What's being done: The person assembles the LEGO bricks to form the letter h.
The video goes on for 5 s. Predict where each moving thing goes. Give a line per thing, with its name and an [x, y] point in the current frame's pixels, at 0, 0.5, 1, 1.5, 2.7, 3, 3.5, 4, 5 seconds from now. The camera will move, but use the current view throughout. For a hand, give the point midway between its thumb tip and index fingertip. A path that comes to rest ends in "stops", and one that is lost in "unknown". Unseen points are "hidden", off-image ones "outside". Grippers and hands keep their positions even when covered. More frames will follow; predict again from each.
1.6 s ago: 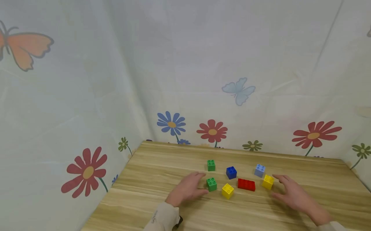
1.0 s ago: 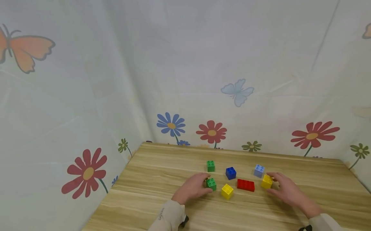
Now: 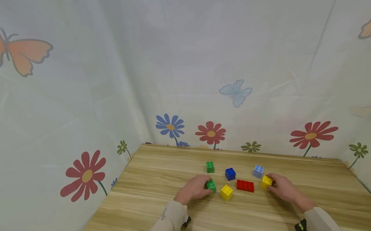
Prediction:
green square brick: [211, 186] [210, 189] [211, 194] [212, 198] [222, 207] [224, 210] [224, 209] [224, 210] [227, 213]
yellow square brick: [266, 183] [267, 184] [265, 187] [257, 191] [239, 205] [236, 206] [234, 208] stops
left hand: [209, 186] [207, 188] [207, 192] [209, 197] [218, 207] [219, 209] stops
right hand: [260, 181] [260, 182] [257, 186] [250, 190] [231, 203] [228, 204] [225, 205] [226, 204] [223, 206]

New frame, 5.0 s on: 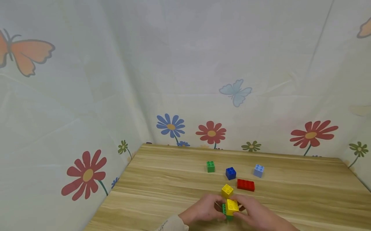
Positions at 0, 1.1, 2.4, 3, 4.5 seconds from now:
green square brick: [227, 212] [230, 217] stops

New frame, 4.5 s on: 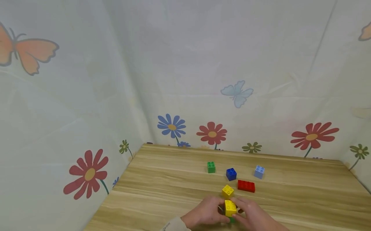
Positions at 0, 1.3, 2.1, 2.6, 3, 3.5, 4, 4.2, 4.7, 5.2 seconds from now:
green square brick: [231, 219] [202, 191] [193, 179] [192, 176] stops
yellow square brick: [230, 208] [200, 182] [190, 170] stops
left hand: [225, 212] [198, 186] [187, 174] [186, 173] [183, 178] [193, 186] [207, 190] [212, 189] [221, 189] [224, 190]
right hand: [224, 207] [241, 194] [243, 194] [242, 194] [246, 193] [251, 185] [253, 178] [253, 175] [254, 170] [255, 169]

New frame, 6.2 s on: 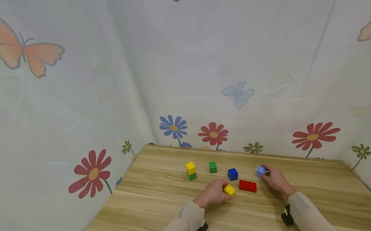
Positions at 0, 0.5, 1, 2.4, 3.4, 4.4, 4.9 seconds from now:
light blue square brick: [261, 171] [261, 174] [257, 175] [232, 182] [225, 182] stops
left hand: [226, 191] [224, 190] [221, 190] [218, 187] stops
right hand: [255, 170] [255, 172] [251, 173] [226, 180] [219, 179] stops

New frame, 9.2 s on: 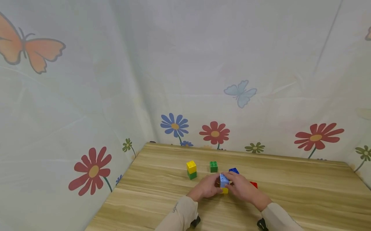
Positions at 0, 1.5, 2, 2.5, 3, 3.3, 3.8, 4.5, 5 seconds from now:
left hand: [219, 182] [218, 184] [217, 184] [208, 181] [195, 181] [187, 179] [186, 171] [189, 167] [190, 168]
right hand: [219, 178] [218, 179] [220, 177] [228, 177] [240, 179] [243, 181] [243, 182] [241, 184] [240, 184]

